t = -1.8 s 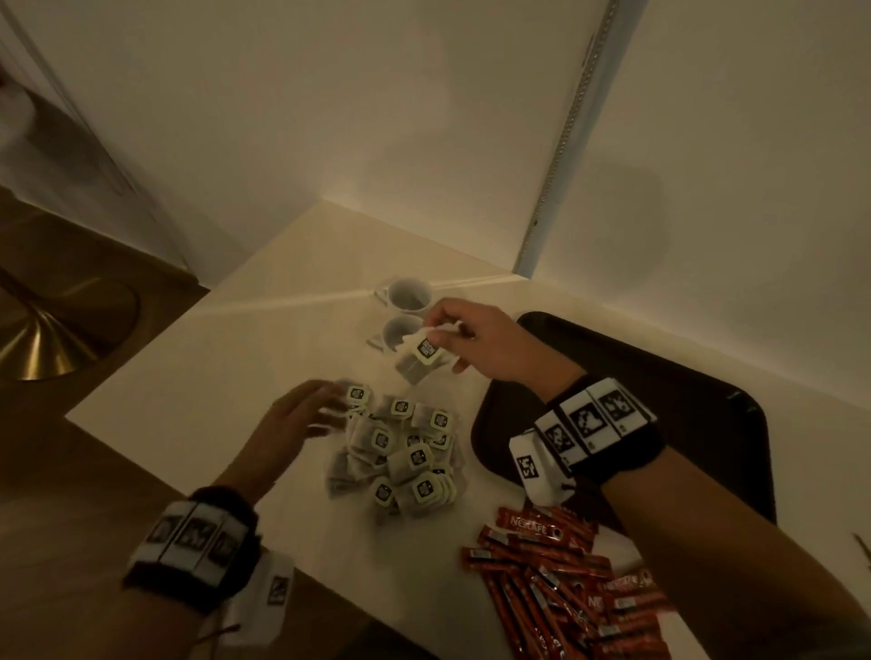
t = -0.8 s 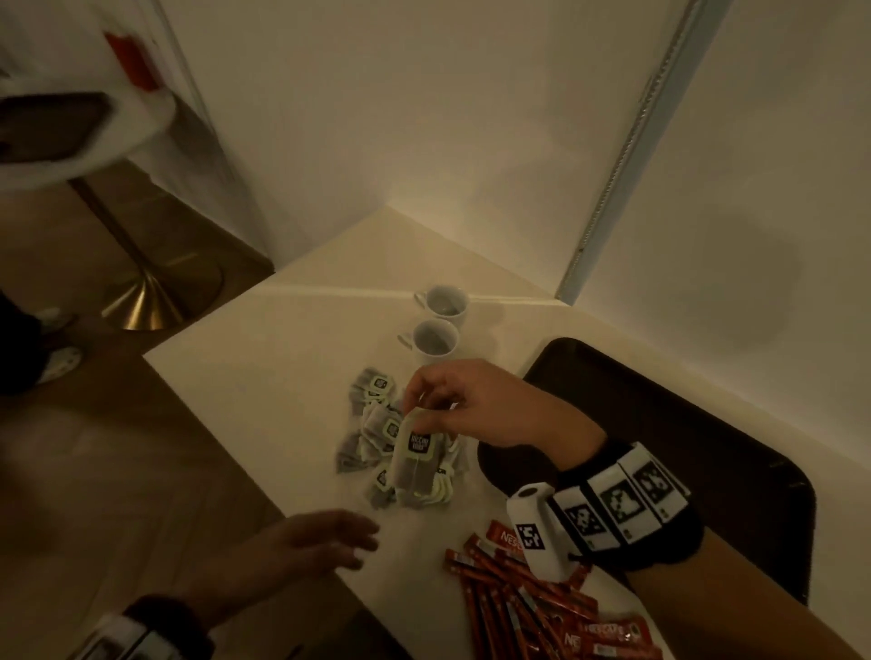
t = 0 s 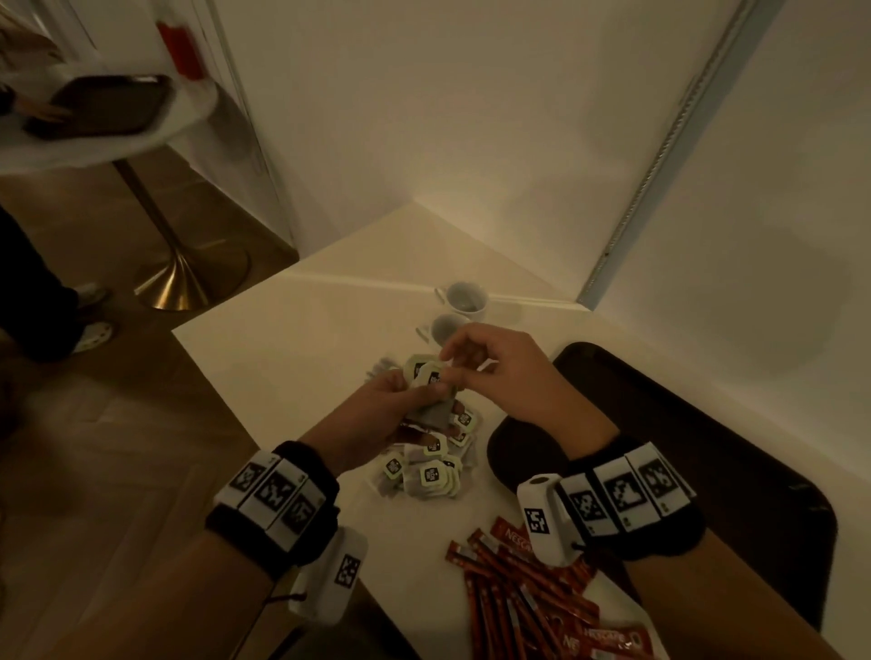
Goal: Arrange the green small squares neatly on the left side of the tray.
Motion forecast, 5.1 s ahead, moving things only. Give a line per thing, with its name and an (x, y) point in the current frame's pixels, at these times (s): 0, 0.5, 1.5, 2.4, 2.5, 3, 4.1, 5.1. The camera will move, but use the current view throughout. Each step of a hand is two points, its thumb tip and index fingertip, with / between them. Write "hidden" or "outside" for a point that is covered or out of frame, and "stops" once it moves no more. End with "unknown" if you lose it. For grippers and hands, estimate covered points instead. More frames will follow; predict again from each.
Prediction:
green-tagged tea bag: hidden (467, 360) (501, 363) (494, 353) (495, 353) (504, 353) (527, 349) (516, 333)
green-tagged tea bag: (429, 384) (436, 346) (453, 347) (457, 355) (460, 352) (464, 353) (487, 346) (484, 349)
left hand: (446, 384)/(459, 393) (455, 356)/(474, 357) (473, 384)/(491, 354) (509, 371)/(512, 361) (511, 372)/(512, 362) (515, 377)/(514, 369) (546, 360)/(539, 350) (547, 368)/(543, 350)
right hand: (440, 375)/(442, 358) (471, 336)/(465, 327) (508, 342)/(501, 334) (498, 333)/(498, 330) (496, 335)/(495, 331) (505, 342)/(502, 332) (523, 329)/(525, 321) (511, 302)/(508, 294)

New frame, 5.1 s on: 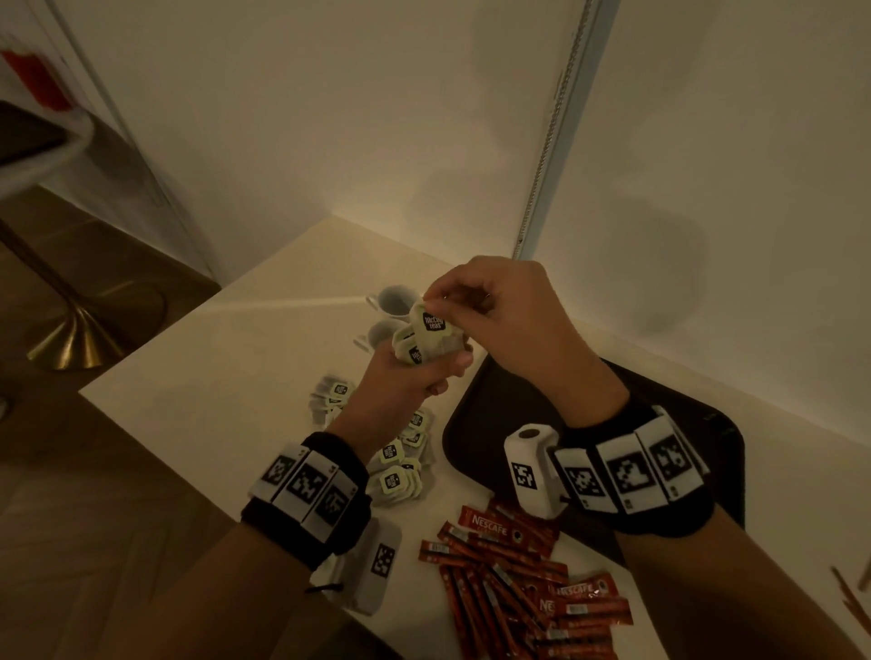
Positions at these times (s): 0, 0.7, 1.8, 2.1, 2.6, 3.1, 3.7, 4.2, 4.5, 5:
green-tagged tea bag: (435, 328) (482, 292) (522, 338) stops
green-tagged tea bag: hidden hidden hidden (403, 353) (420, 324) (410, 328) (497, 317) (542, 352) (545, 346) (543, 344)
green-tagged tea bag: (411, 348) (408, 354) (397, 347) (385, 348) (387, 336) (384, 333) (390, 337) (415, 340) (419, 345) (426, 340)
left hand: (472, 356)/(466, 339) (409, 346)/(430, 339) (415, 340)/(408, 348) (396, 357)/(412, 353) (432, 351)/(424, 335) (430, 336)/(427, 331) (390, 332)/(409, 325) (406, 343)/(421, 331) (412, 348)/(424, 336) (428, 338)/(430, 335)
right hand: (427, 300)/(424, 293) (490, 268)/(487, 264) (539, 327)/(532, 326) (504, 298)/(506, 301) (425, 302)/(425, 301) (400, 309)/(396, 301) (506, 307)/(505, 301) (549, 343)/(550, 343) (555, 337)/(554, 337) (532, 310)/(535, 308)

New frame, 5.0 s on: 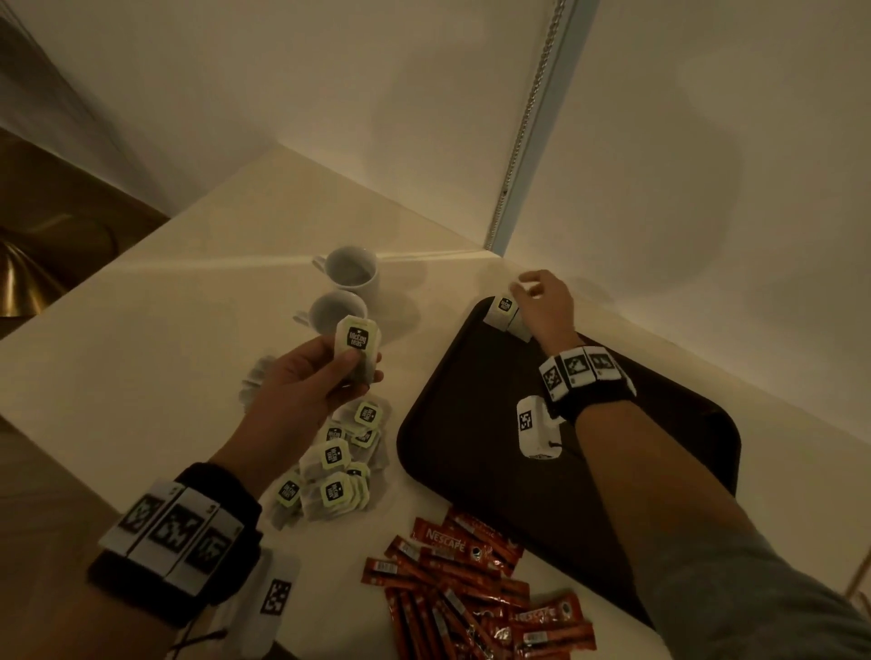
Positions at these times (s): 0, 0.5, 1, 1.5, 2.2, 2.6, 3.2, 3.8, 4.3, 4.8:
green-tagged tea bag: (357, 348) (352, 347) (355, 365) (359, 356) (552, 343) (547, 335) stops
green-tagged tea bag: hidden hidden hidden hidden hidden hidden hidden (342, 411) (302, 416) (308, 379)
left hand: (358, 348)/(368, 335) (381, 369)/(389, 342) (381, 373)/(387, 355) (391, 372)/(394, 346) (332, 369)/(355, 365) (314, 382)/(336, 378) (304, 399)/(315, 397) (262, 418)/(277, 416) (271, 358)/(341, 388) (321, 359)/(358, 358)
right hand: (513, 283)/(517, 281) (349, 315)/(348, 310) (345, 332)/(348, 321) (360, 318)/(361, 315) (569, 331)/(566, 328) (565, 326)/(564, 326) (392, 395)/(393, 377) (340, 423)/(356, 402) (305, 444)/(297, 403) (334, 344)/(333, 327)

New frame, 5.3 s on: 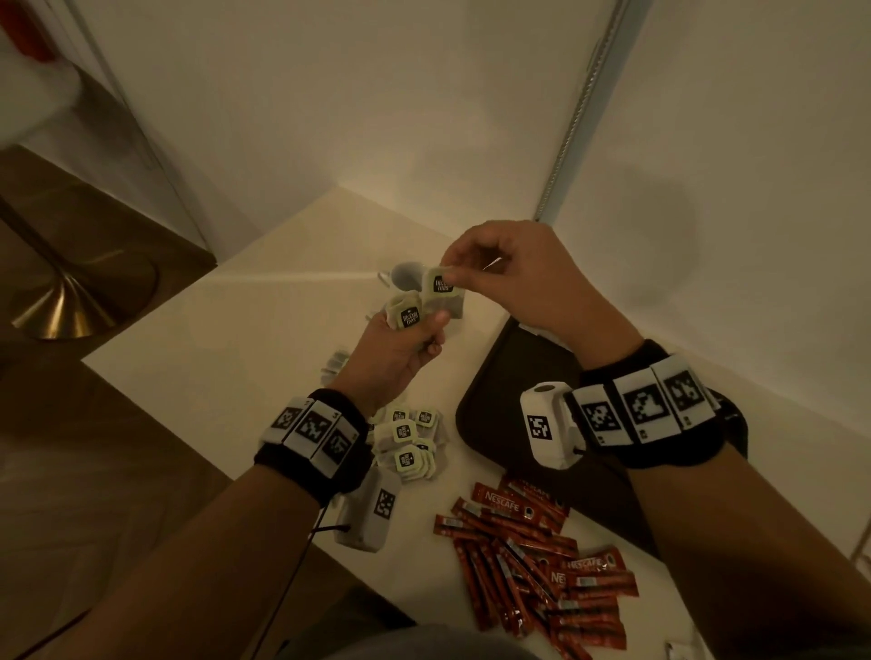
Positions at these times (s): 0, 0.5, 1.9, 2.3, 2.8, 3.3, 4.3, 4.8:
green-tagged tea bag: (442, 291) (437, 279) (524, 335) (529, 323) (533, 316) stops
green-tagged tea bag: hidden hidden hidden (411, 326) (423, 333) (460, 344) (460, 318) (532, 315)
green-tagged tea bag: (406, 317) (400, 308) (424, 303) (429, 298) (442, 304) (456, 310) (441, 317) (457, 324)
left hand: (446, 313)/(442, 304) (443, 308)/(440, 302) (407, 304)/(434, 306) (398, 306)/(429, 311) (411, 317)/(441, 325) (449, 316)/(470, 318) (469, 343)/(476, 330) (434, 322)/(451, 320)
right hand: (442, 272)/(441, 263) (437, 265)/(436, 257) (536, 328)/(533, 324) (545, 317)/(539, 317) (513, 296)/(516, 294) (464, 325)/(465, 316) (462, 305)/(458, 298) (544, 307)/(539, 301)

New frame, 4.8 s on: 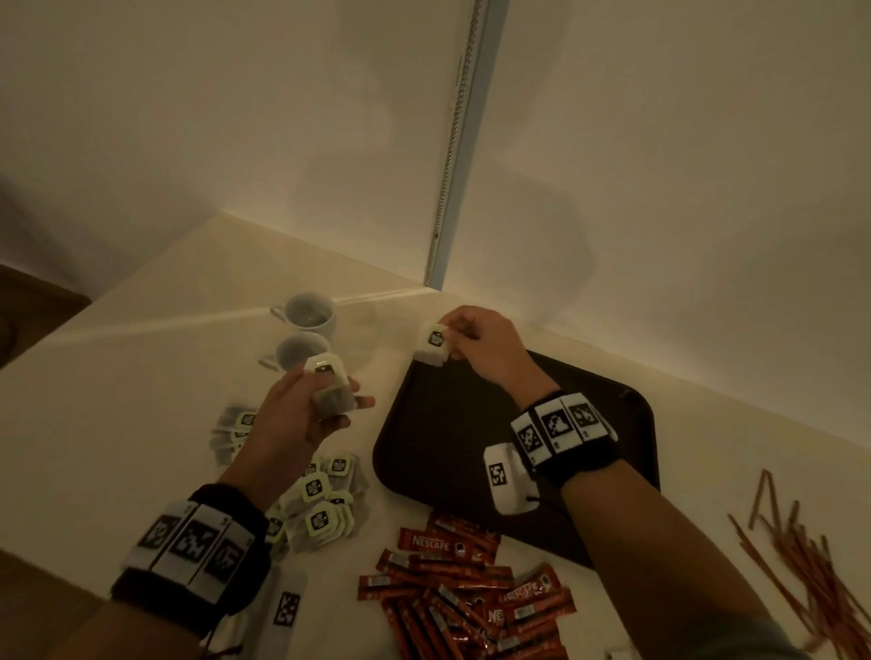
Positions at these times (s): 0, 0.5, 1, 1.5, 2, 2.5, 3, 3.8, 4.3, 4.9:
green-tagged tea bag: (433, 344) (464, 363) (462, 351) stops
green-tagged tea bag: (329, 384) (339, 367) (339, 365) (358, 377) (356, 381) (457, 320) (480, 367) stops
green-tagged tea bag: hidden hidden hidden hidden hidden hidden hidden hidden (304, 479) (292, 399)
small stack of green-tagged tea bags: hidden hidden hidden hidden hidden hidden hidden (304, 491) (302, 494) (285, 440)
left hand: (324, 369)/(342, 365) (337, 375)/(349, 361) (330, 374)/(347, 363) (376, 390)/(377, 364) (375, 388)/(384, 378) (334, 388)/(349, 380) (293, 389)/(312, 380) (298, 411)/(314, 407) (270, 412)/(287, 408) (277, 380)/(326, 385)
right hand: (446, 332)/(440, 326) (474, 354)/(476, 352) (468, 334)/(473, 332) (360, 366)/(357, 363) (362, 362)/(362, 358) (472, 308)/(467, 303) (490, 357)/(494, 354) (332, 451)/(343, 434) (309, 501)/(326, 460) (285, 443)/(274, 393)

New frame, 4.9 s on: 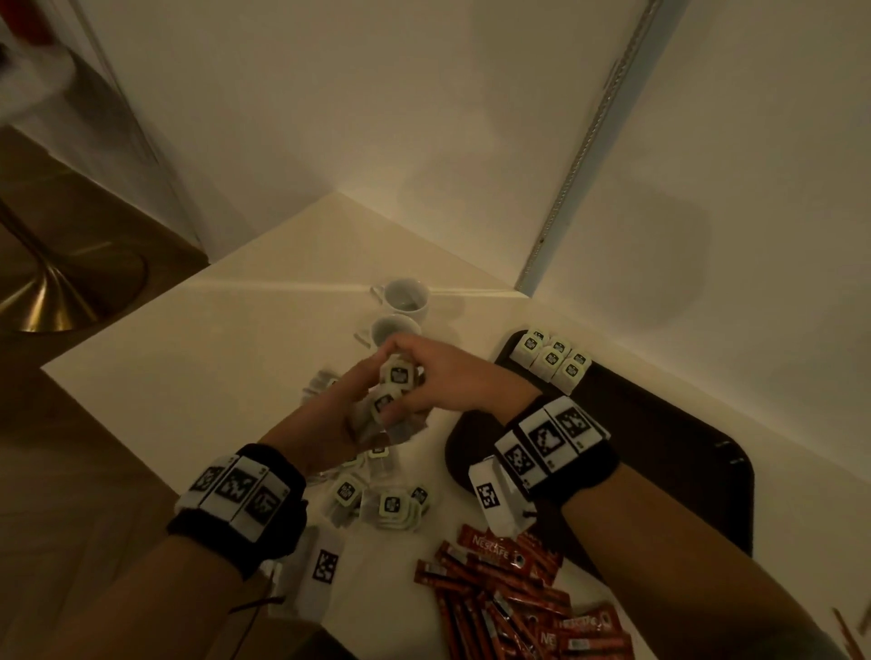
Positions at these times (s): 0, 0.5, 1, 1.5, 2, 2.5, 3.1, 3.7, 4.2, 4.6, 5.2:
green-tagged tea bag: (397, 376) (409, 351) (402, 372) (448, 341) (423, 336) (428, 333) (438, 335) (534, 343) (526, 357) (523, 356) (541, 354)
small stack of green-tagged tea bags: (389, 412) (388, 381) (376, 344) (388, 359) (395, 358) (405, 362) (404, 358) (398, 372) (390, 364) (394, 367) (418, 378)
left hand: (391, 355)/(429, 369) (392, 346)/(415, 344) (398, 343)/(414, 329) (437, 352)/(434, 336) (442, 359)/(441, 346) (459, 361)/(450, 351) (457, 354)/(449, 344) (391, 321)/(422, 354) (358, 312)/(413, 345) (362, 317)/(415, 350) (402, 324)/(446, 357)
right hand: (384, 415)/(379, 366) (387, 374)/(395, 327) (396, 369)/(409, 352) (442, 332)/(424, 309) (422, 319)/(441, 320) (417, 310)/(439, 307) (435, 318)/(434, 312) (544, 331)/(543, 325) (539, 351)/(541, 348) (536, 347)/(543, 343) (417, 369)/(420, 345)

